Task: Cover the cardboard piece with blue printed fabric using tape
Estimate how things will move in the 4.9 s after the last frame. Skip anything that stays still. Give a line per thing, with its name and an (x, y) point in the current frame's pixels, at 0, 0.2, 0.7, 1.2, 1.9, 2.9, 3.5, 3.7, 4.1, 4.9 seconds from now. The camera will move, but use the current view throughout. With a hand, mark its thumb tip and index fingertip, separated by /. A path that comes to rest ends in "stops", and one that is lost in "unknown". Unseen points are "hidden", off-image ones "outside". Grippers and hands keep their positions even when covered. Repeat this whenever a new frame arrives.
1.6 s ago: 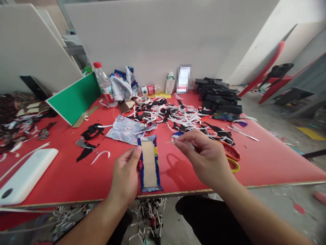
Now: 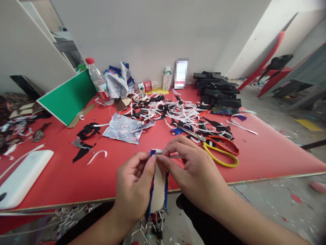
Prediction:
cardboard piece with blue printed fabric: (158, 185) (156, 185) (150, 177) (152, 180) (160, 183) (159, 197) (154, 189) (154, 191) (161, 178) (175, 167)
thin roll of white tape: (177, 161) (175, 162) (179, 160) (177, 162) hidden (169, 156) (174, 147) (181, 145) (169, 140) (169, 140)
short white tape backing strip: hidden hidden (151, 151) (152, 152) (150, 158) (148, 162) (143, 158) (146, 161) (153, 155) hidden
left hand: (159, 155)/(162, 158) (154, 152)/(156, 162) (141, 146)/(143, 153) (142, 148)/(145, 157) (163, 157)/(157, 157) (163, 157)/(160, 161) (158, 152)/(152, 154) (163, 158)/(152, 156) (157, 151)/(152, 146) (165, 156)/(169, 160)
right hand: (160, 153)/(162, 160) (157, 155)/(158, 161) (163, 148)/(163, 148) (162, 148)/(162, 154) (162, 152)/(163, 155) (164, 159)/(163, 162) (179, 136)/(179, 113) (173, 143)/(174, 121) (159, 154)/(154, 154) (161, 152)/(163, 153)

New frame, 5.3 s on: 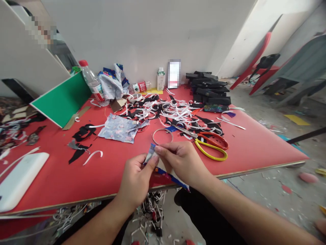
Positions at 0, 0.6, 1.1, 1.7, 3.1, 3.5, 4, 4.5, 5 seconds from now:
cardboard piece with blue printed fabric: (167, 168) (164, 162) (161, 167) (160, 169) stops
short white tape backing strip: hidden (148, 163) (150, 174) (150, 176) stops
left hand: (162, 155)/(160, 166) (148, 148)/(145, 168) (145, 155)/(148, 174) (144, 156)/(147, 176) (144, 158)/(144, 181) (144, 157)/(145, 179) (145, 157)/(148, 176) (144, 157)/(146, 178) (144, 159)/(147, 180)
right hand: (156, 144)/(163, 161) (153, 156)/(151, 153) (154, 164)/(146, 163) (154, 164)/(147, 166) (155, 170)/(144, 169) (155, 167)/(144, 169) (156, 170)/(146, 172) (154, 168)/(149, 171) (155, 170)/(147, 169)

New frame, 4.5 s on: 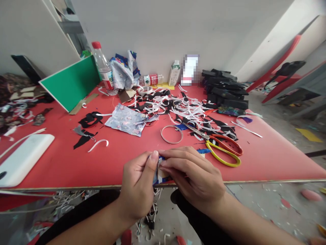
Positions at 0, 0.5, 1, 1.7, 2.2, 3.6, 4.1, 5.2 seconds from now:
cardboard piece with blue printed fabric: (174, 168) (174, 169) (176, 168) (175, 168) (175, 169) (170, 166) (169, 159) (170, 160)
short white tape backing strip: (160, 174) (161, 175) (160, 173) (161, 176) (161, 176) (158, 170) (159, 164) (159, 165)
left hand: (156, 151)/(155, 174) (156, 154)/(155, 176) (156, 152)/(154, 174) (157, 156)/(154, 180) (155, 154)/(154, 177) (157, 151)/(156, 168) (157, 145)/(159, 162) (158, 145)/(160, 162)
right hand: (167, 165)/(162, 167) (167, 167)/(160, 165) (165, 166)/(163, 167) (169, 167)/(161, 165) (169, 168)/(159, 166) (165, 162)/(154, 161) (163, 158)/(155, 156) (164, 155)/(162, 155)

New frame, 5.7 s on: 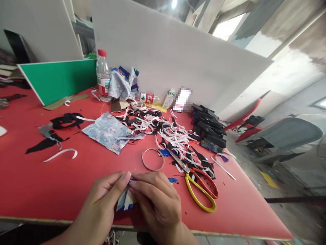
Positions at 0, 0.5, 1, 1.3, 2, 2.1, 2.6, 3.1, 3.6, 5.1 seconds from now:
cardboard piece with blue printed fabric: (141, 193) (140, 196) (139, 197) (140, 195) (144, 197) (143, 197) (141, 198) (148, 201) (144, 196) (152, 163)
left hand: (135, 177)/(131, 188) (132, 175)/(131, 195) (131, 175)/(125, 198) (132, 175)/(131, 197) (137, 175)/(132, 202) (136, 175)/(131, 202) (132, 176)/(128, 200) (137, 181)/(132, 208) (135, 176)/(141, 193) (141, 184)/(145, 180)
right hand: (133, 189)/(129, 186) (135, 188)/(128, 189) (136, 190)/(127, 190) (136, 183)/(131, 185) (140, 188)/(133, 191) (140, 188)/(133, 191) (135, 186)/(131, 188) (141, 189)/(140, 199) (142, 187)/(137, 185) (141, 190)/(138, 193)

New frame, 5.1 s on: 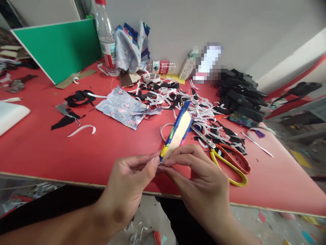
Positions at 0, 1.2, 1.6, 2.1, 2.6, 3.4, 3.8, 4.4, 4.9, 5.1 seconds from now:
cardboard piece with blue printed fabric: (176, 135) (173, 144) (175, 141) (175, 141) (174, 140) (173, 139) stops
left hand: (167, 156)/(169, 153) (176, 164)/(171, 157) (173, 161)/(170, 153) (178, 168)/(172, 152) (175, 166)/(172, 151) (178, 163)/(171, 152) (176, 163)/(172, 152) (171, 163)/(169, 152) stops
right hand: (164, 162)/(163, 164) (165, 156)/(167, 159) (164, 159)/(166, 158) (165, 162)/(168, 165) stops

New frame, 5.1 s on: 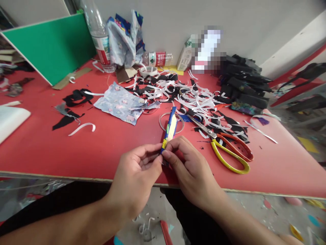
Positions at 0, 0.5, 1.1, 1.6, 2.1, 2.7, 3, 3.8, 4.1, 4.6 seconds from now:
cardboard piece with blue printed fabric: (170, 130) (167, 135) (153, 114) (174, 131) (165, 138) (163, 138) (161, 141) (156, 147) stops
short white tape backing strip: hidden (164, 158) (177, 142) stops
left hand: (169, 155)/(166, 145) (160, 148)/(156, 136) (140, 132)/(134, 117) (153, 155)/(160, 137) (145, 152)/(159, 151) (142, 158)/(158, 156) (142, 161)/(161, 160) (146, 165)/(152, 173) (145, 161)/(148, 171) (144, 162)/(146, 172)
right hand: (165, 149)/(166, 157) (166, 148)/(167, 156) (192, 130)/(190, 145) (181, 151)/(189, 145) (176, 154)/(172, 150) (176, 159)/(181, 155) (180, 160)/(178, 158) (168, 170)/(163, 175) (169, 169)/(167, 175) (169, 167)/(169, 176)

